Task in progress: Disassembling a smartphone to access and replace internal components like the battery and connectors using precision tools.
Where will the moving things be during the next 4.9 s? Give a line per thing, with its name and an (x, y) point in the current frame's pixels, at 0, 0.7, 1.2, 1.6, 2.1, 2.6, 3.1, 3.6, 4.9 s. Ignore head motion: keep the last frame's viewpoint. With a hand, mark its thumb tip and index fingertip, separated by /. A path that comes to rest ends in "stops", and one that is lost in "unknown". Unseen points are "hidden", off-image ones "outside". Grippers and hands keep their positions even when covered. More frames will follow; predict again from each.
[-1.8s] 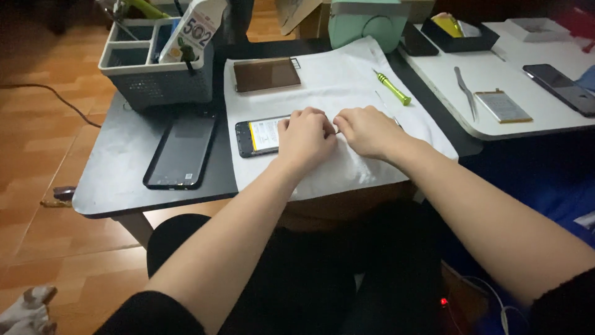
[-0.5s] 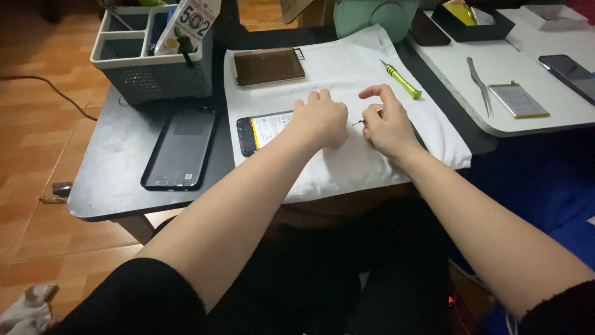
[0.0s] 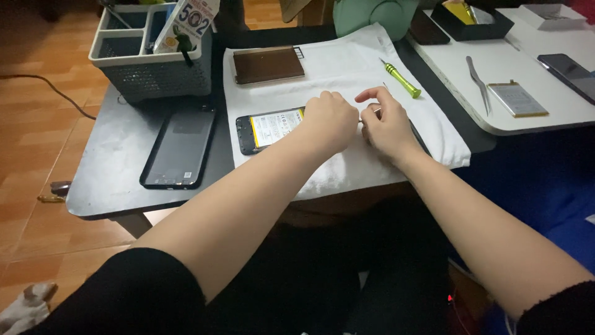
small silver screwdriver: (364, 117) (371, 110) (360, 121) (370, 115) (368, 113) (365, 114) (347, 116) (354, 92) (352, 108)
left hand: (341, 122)/(337, 124) (345, 127)/(340, 124) (337, 120)/(332, 117) (251, 79)/(251, 75) (247, 82)/(233, 66) (240, 79)/(235, 68) (296, 113)/(286, 99) (306, 143)/(289, 99) (269, 132)/(266, 111)
right hand: (369, 115)/(358, 102) (369, 115)/(354, 107) (369, 116)/(354, 109) (368, 110)/(358, 104) (367, 109)/(354, 112) (364, 111)/(351, 115) (347, 110)/(346, 112) (345, 110)/(344, 97) (422, 11)/(421, 12)

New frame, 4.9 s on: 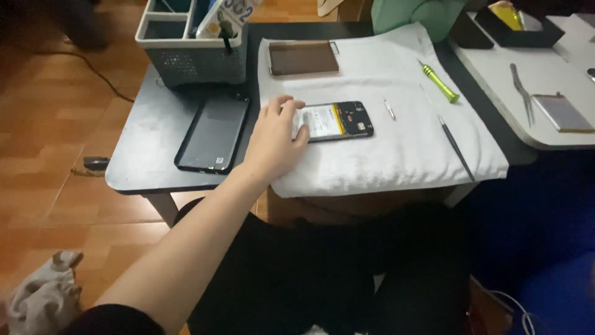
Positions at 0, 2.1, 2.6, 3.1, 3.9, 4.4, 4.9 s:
small silver screwdriver: (390, 110) (390, 110) (390, 110) (390, 110) (375, 85) (366, 69) (372, 92)
left hand: (302, 127)/(301, 105) (305, 126)/(298, 101) (306, 128)/(298, 102) (327, 132)/(304, 100) (342, 145)/(327, 92) (339, 134)/(329, 86) (335, 114)/(326, 87)

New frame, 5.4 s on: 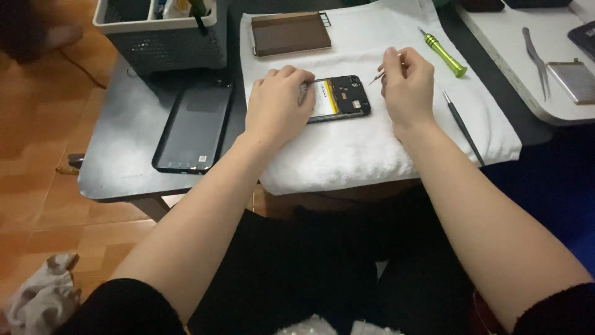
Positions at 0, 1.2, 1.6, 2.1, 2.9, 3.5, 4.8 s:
small silver screwdriver: (381, 74) (320, 55) (277, 59) (274, 73) (277, 77) (272, 77) (259, 81)
left hand: (312, 87)/(313, 81) (180, 44)/(247, 33) (196, 42)/(260, 31) (264, 103)/(269, 62) (265, 102)/(262, 57) (263, 103)/(260, 56) (269, 101)/(268, 63)
right hand: (389, 51)/(386, 75) (316, 40)/(323, 51) (273, 33)/(299, 63) (268, 59)/(287, 73) (271, 63)/(292, 72) (272, 70)/(288, 78) (268, 78)/(262, 71)

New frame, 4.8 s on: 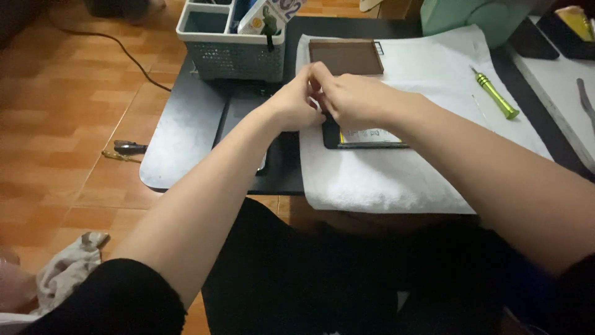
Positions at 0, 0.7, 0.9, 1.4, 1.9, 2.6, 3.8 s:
small silver screwdriver: (318, 100) (318, 100) (319, 102) (321, 100) (331, 100) (328, 104) (375, 102)
left hand: (320, 119)/(324, 84) (323, 118)/(323, 92) (322, 122)/(327, 96) (325, 119)/(327, 110) (324, 119)/(327, 110) (323, 118)/(327, 113) (324, 110)/(320, 118)
right hand: (326, 99)/(320, 91) (323, 99)/(321, 93) (325, 97)/(323, 92) (323, 94)/(322, 90) (324, 94)/(328, 93) (321, 90)/(323, 91) (383, 95)/(371, 86)

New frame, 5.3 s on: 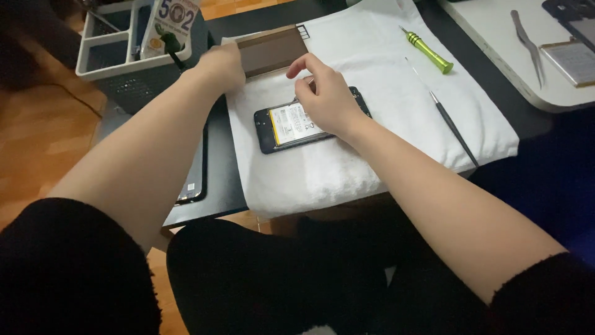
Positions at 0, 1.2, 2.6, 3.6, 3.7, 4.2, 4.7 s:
small silver screwdriver: (301, 93) (262, 98) (265, 102) (262, 104) stops
left hand: (234, 77)/(233, 67) (248, 116)/(253, 99) (249, 115)/(256, 110) (248, 114)/(256, 111) (249, 113)/(258, 110) (249, 114)/(263, 114) (250, 116)/(263, 112)
right hand: (304, 83)/(290, 81) (251, 88)/(270, 96) (252, 83)/(282, 101) (253, 92)/(277, 104) (252, 97)/(272, 104) (246, 97)/(275, 104) (254, 96)/(257, 94)

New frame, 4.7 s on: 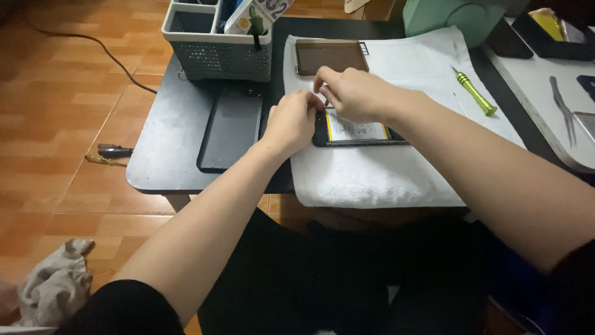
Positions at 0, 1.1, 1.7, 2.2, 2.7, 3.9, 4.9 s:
right hand: (325, 90)/(323, 89) (323, 101)/(318, 93) stops

